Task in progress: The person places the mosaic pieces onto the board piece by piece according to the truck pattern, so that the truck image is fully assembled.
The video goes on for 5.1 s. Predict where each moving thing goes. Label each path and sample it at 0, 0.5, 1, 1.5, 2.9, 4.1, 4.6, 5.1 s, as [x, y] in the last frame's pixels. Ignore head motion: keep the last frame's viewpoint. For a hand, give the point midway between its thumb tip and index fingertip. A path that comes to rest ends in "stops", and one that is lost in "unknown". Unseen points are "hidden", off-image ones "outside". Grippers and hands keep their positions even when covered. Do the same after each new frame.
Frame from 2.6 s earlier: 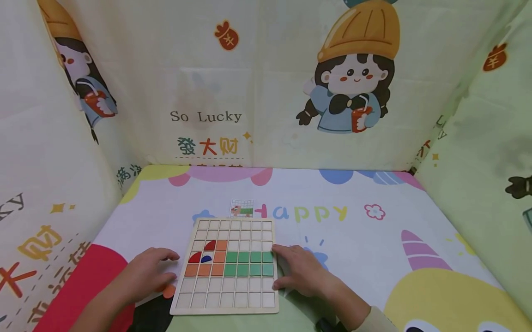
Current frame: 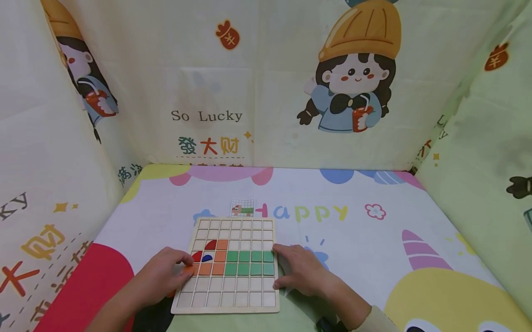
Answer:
orange round mosaic piece: [188, 271] [198, 277] [199, 282] stops
orange round mosaic piece: [170, 290] [170, 290] [170, 290] [170, 290] [170, 290] [170, 290] [172, 289] [175, 280]
left hand: [192, 277] [201, 283] [202, 288] [206, 289] [183, 287] [173, 296] [173, 295] [178, 286]

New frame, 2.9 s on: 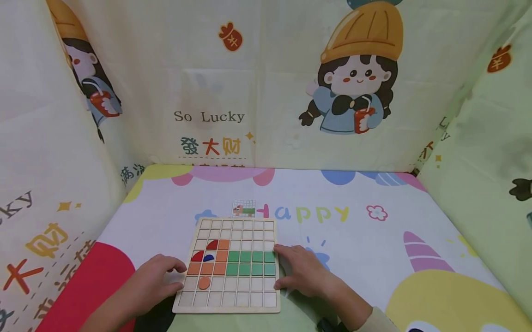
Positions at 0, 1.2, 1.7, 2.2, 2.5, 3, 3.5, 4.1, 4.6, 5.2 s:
orange round mosaic piece: [171, 290] [171, 290] [173, 289] [176, 280] [191, 277] [221, 276] [242, 279] [256, 281] stops
left hand: [183, 286] [174, 295] [174, 294] [179, 285] [193, 284] [222, 280] [245, 286] [259, 287] stops

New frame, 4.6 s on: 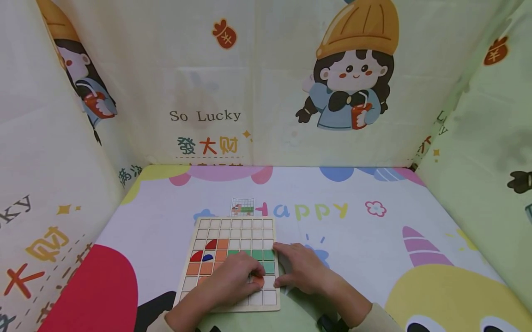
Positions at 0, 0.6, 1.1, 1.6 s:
left hand: [260, 287] [259, 286] [258, 285] [245, 275]

